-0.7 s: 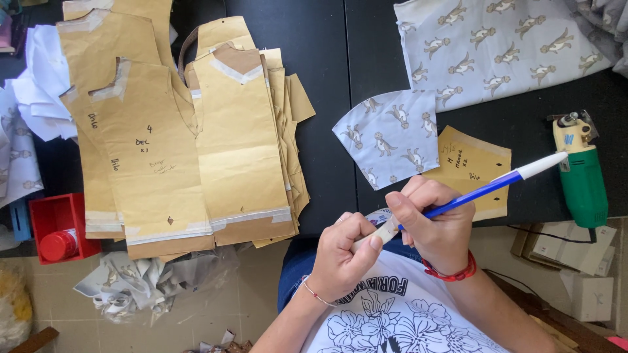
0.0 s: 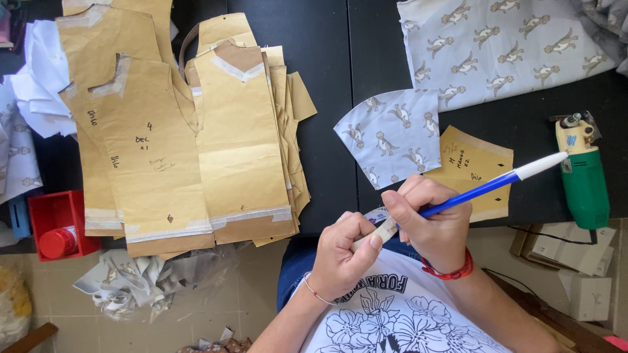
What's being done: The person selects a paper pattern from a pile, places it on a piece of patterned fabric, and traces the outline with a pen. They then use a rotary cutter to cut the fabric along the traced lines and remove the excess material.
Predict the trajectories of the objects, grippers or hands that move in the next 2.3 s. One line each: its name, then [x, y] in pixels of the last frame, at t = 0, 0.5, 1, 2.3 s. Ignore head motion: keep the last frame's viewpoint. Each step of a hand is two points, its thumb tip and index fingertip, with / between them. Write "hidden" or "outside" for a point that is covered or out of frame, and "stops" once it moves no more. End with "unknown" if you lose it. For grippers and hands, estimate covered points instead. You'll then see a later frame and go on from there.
blue pen with white cap: [483, 190] [481, 191] [481, 237] [438, 200]
roll of tape: [378, 227] [376, 229] [361, 214] [274, 159]
left hand: [376, 236]/[369, 248] [374, 238]/[369, 250] [369, 227]/[361, 240] [289, 158]/[293, 149]
right hand: [386, 194]/[405, 222] [382, 198]/[400, 224] [414, 196]/[400, 179] [406, 163]/[404, 164]

